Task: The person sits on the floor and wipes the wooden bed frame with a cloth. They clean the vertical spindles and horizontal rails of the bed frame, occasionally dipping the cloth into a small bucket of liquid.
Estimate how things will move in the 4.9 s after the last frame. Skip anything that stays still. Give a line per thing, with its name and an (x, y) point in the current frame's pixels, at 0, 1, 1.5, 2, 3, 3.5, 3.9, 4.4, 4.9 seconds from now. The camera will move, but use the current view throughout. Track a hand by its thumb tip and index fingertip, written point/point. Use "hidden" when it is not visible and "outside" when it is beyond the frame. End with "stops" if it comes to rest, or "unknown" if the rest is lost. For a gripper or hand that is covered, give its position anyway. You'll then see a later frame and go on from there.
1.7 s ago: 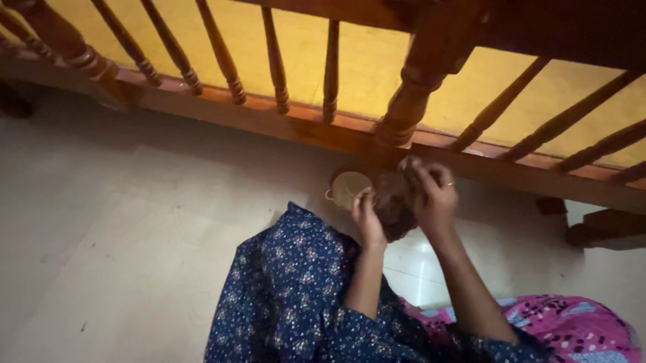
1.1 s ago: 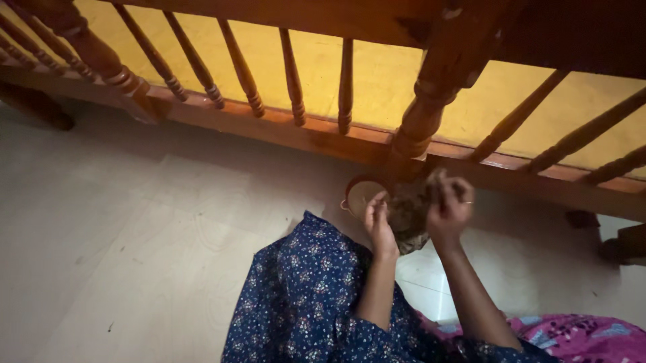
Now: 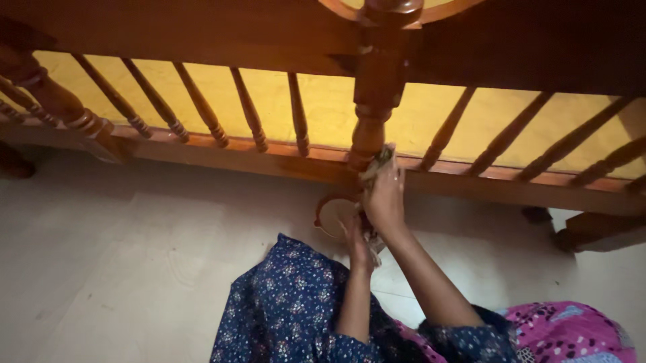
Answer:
brown patterned cleaning cloth: (373, 192) (548, 118) (510, 163) outside (624, 137) (545, 183) (509, 194) (468, 207) (471, 183)
left hand: (354, 216)/(354, 206) (383, 216)/(388, 208) (366, 226)/(371, 220) (415, 166)/(408, 146) (418, 121)/(433, 132) (429, 129)/(440, 133) (424, 131)/(428, 127) (431, 135)/(424, 124) (456, 140)/(441, 132)
right hand: (369, 179)/(383, 152) (480, 73)/(524, 38) (500, 70)/(510, 38) (595, 69)/(602, 58) outside/(645, 92) (620, 105)/(621, 92) unknown

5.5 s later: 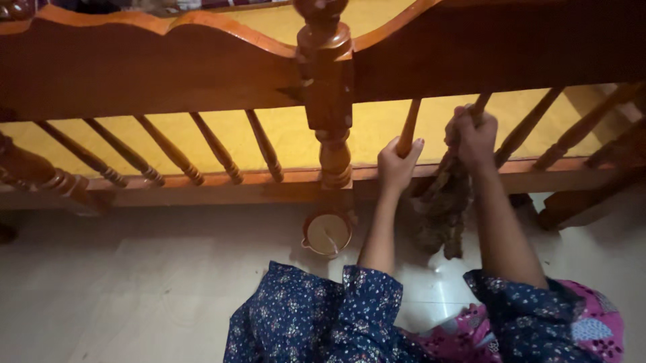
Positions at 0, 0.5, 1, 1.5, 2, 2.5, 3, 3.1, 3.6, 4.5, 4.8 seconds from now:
brown patterned cleaning cloth: (446, 197) (441, 196) (441, 204) (437, 206) (431, 207) (450, 197) (442, 194) (444, 193) (439, 198) stops
left hand: (421, 140)/(412, 152) (416, 141)/(407, 140) (403, 143)/(408, 147) (404, 145)/(410, 145) (401, 142)/(407, 144) stops
right hand: (460, 107)/(456, 126) (451, 114)/(452, 132) (452, 113)/(452, 127) (451, 116)/(451, 126) (467, 144)/(461, 130) (496, 87)/(468, 107) (493, 114)/(452, 133) (490, 117)/(450, 134) (482, 129)/(447, 139) stops

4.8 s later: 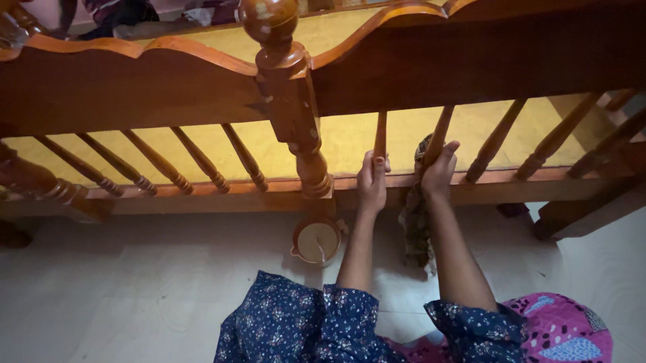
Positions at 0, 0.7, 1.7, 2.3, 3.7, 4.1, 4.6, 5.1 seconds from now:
brown patterned cleaning cloth: (415, 210) (415, 214) (410, 222) (397, 231) (414, 236) (423, 238) (428, 239) (431, 238)
left hand: (379, 158)/(386, 154) (386, 153)/(380, 149) (383, 179)/(375, 164) (393, 256)/(392, 260) (398, 255)/(395, 263) (397, 254)/(400, 262) (396, 252)/(398, 263) (399, 256)/(402, 262)
right hand: (460, 143)/(428, 156) (453, 144)/(426, 151) (433, 168)/(432, 158) (405, 193)/(401, 179) (434, 199)/(432, 172) (446, 205)/(441, 175) (460, 209)/(461, 187) (454, 211)/(460, 194)

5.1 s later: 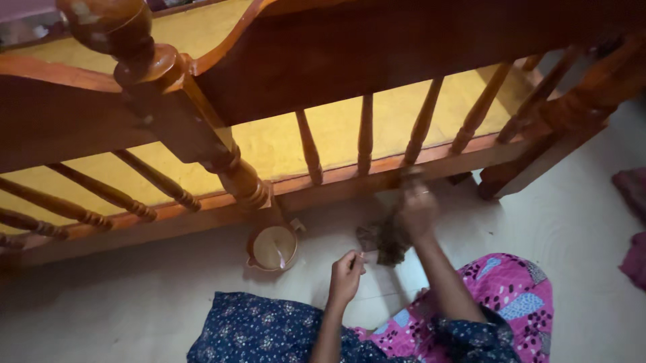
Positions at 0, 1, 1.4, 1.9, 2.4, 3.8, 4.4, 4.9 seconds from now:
brown patterned cleaning cloth: (389, 230) (410, 227) (422, 230) (435, 226) (432, 219) (440, 225) (419, 225) (412, 236)
left hand: (361, 255)/(365, 260) (356, 254)/(359, 257) (349, 236)/(354, 240) (372, 152)/(352, 137) (380, 145)/(373, 153) (376, 147)/(369, 150) (378, 150)/(372, 151) (380, 152)/(373, 150)
right hand: (406, 199)/(408, 181) (441, 179)/(442, 150) (473, 180)/(477, 167) (475, 172)/(477, 150) (472, 168)/(475, 150) (481, 167)/(485, 164) (430, 159)/(437, 151) (417, 174)/(430, 150)

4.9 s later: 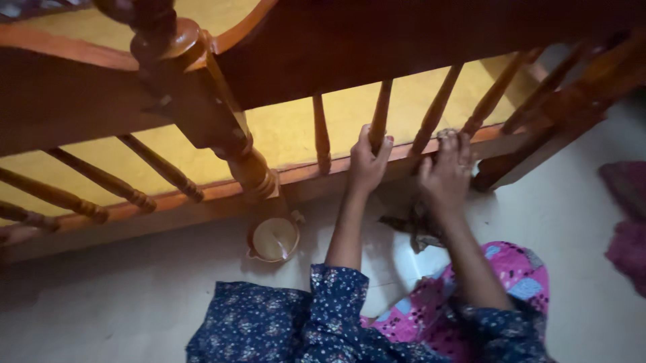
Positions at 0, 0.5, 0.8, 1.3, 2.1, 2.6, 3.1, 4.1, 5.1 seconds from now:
brown patterned cleaning cloth: (419, 222) (425, 206) (446, 196) (428, 217) (422, 216) (397, 220) (434, 203) (437, 189) (471, 186)
right hand: (425, 160)/(439, 135) (439, 173)/(450, 152) (472, 155)/(483, 149) (373, 198)/(378, 181) (456, 179)/(451, 174) (417, 188)/(408, 183) (488, 185)/(494, 171) (461, 157)/(464, 146) (517, 136)/(525, 123)

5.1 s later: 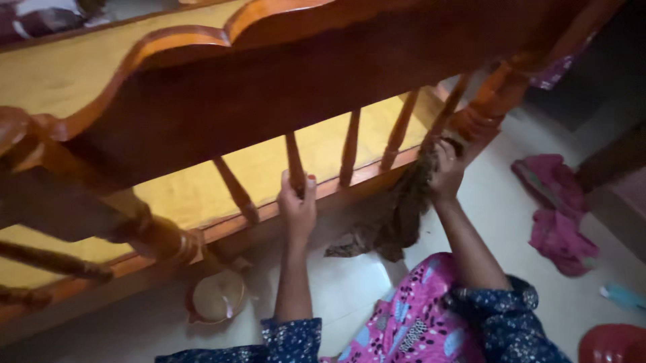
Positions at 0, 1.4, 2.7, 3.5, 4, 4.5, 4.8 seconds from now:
brown patterned cleaning cloth: (404, 207) (414, 190) (402, 196) (416, 191) (395, 201) stops
right hand: (432, 155)/(436, 142) (456, 142)/(467, 120) (426, 123)/(437, 111) (456, 157)/(458, 146) (423, 131)/(441, 118) (441, 129)/(431, 120) (449, 119)/(437, 125)

